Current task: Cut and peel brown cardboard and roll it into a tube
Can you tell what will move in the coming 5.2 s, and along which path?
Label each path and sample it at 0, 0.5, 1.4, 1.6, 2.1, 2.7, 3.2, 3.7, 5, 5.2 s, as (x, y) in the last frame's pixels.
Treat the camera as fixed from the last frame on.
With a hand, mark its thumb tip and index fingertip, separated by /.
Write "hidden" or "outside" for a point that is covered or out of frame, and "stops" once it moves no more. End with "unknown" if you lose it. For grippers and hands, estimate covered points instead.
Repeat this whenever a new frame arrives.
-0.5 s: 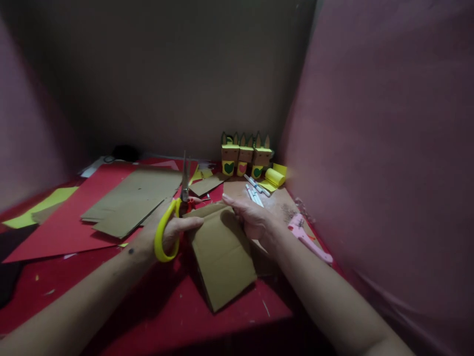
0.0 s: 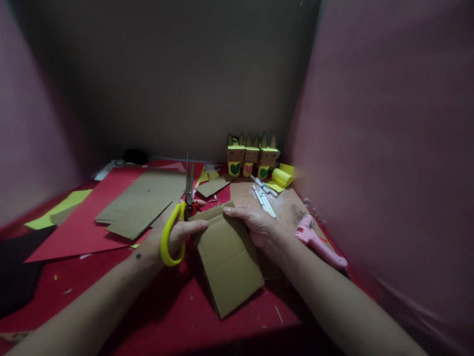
scissors with yellow and red handles: hidden hidden (183, 208) (182, 207) (178, 208) (155, 199) (154, 197) (158, 201) (177, 212) (176, 211)
small stack of brown cardboard pieces: (229, 258) (229, 261) (228, 259) (228, 257) (223, 247) (206, 217) (208, 207) (195, 201) (216, 241) (229, 214)
right hand: (222, 212)/(220, 214) (223, 212)/(221, 212) (223, 211)/(218, 210) (224, 210)/(219, 210) (235, 193)/(223, 204) (222, 223)/(216, 220) (220, 218)/(216, 217) (227, 219)/(217, 203) (217, 246)/(208, 228) (226, 218)/(221, 210)

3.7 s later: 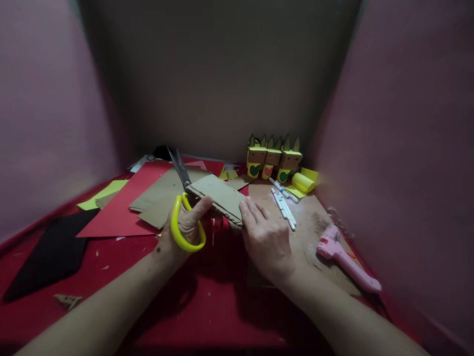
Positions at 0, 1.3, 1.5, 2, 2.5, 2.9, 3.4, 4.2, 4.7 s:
scissors with yellow and red handles: (187, 195) (202, 207) (202, 205) (217, 216) (214, 215) (212, 211) (214, 210) (211, 207) (211, 212)
small stack of brown cardboard pieces: (219, 198) (237, 239) (250, 215) (246, 215) (240, 214) (237, 209) (239, 208) stops
left hand: (216, 197)/(215, 192) (229, 222)/(237, 208) (225, 210)/(226, 208) (242, 230)/(243, 216) (234, 228)/(239, 213) (223, 223)/(227, 218) (223, 223)/(225, 220) (237, 226)/(240, 206) (242, 232)/(245, 215)
right hand: (248, 219)/(238, 202) (238, 245)/(228, 226) (247, 218)/(242, 210) (242, 215)/(239, 207) (248, 198)/(242, 200) (260, 188)/(243, 200) (248, 208)/(244, 209) (250, 200)/(243, 196) (244, 213)/(246, 196)

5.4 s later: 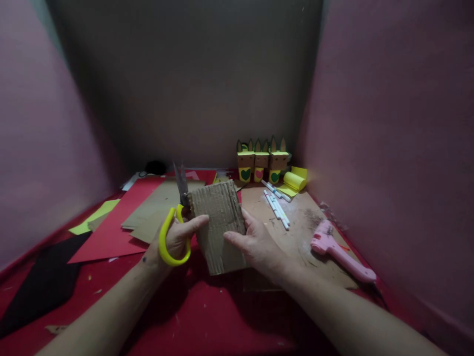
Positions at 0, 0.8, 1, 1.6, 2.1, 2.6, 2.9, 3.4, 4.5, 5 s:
scissors with yellow and red handles: (182, 210) (175, 208) (178, 212) (185, 217) (187, 219) (181, 215) (182, 215) (183, 215) (166, 229) (164, 227)
small stack of brown cardboard pieces: (220, 226) (216, 226) (217, 228) (220, 236) (221, 235) (219, 231) (220, 233) (221, 233) (215, 237) (214, 241)
left hand: (213, 215)/(214, 207) (206, 215)/(206, 193) (211, 213)/(210, 196) (215, 221)/(212, 214) (216, 221)/(214, 213) (212, 215)/(210, 209) (211, 217)/(210, 207) (212, 217)/(212, 207) (198, 229)/(199, 213) (199, 238)/(195, 214)
right hand: (222, 236)/(220, 213) (224, 238)/(217, 216) (220, 236)/(219, 215) (223, 217)/(217, 226) (216, 239)/(220, 223) (216, 238)/(214, 228) (218, 248)/(213, 233) (220, 238)/(214, 229) (214, 251)/(206, 237) (215, 259)/(204, 238)

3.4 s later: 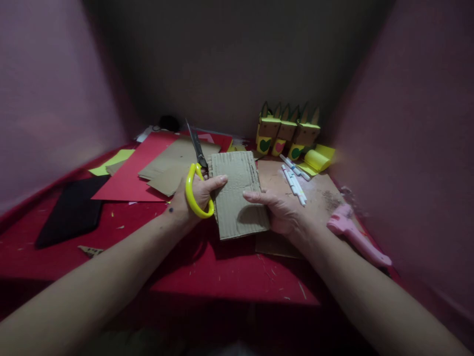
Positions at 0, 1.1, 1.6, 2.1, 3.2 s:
scissors with yellow and red handles: (201, 170) (187, 178) (185, 176) (185, 175) (191, 164)
left hand: (232, 178)/(231, 169) (221, 184)/(221, 169) (222, 193)/(215, 170) (227, 185)/(223, 170) (234, 184)/(232, 169)
right hand: (241, 198)/(231, 191) (237, 208)/(227, 194) (240, 215)/(226, 195) (238, 220)/(228, 194) (236, 207)/(226, 190)

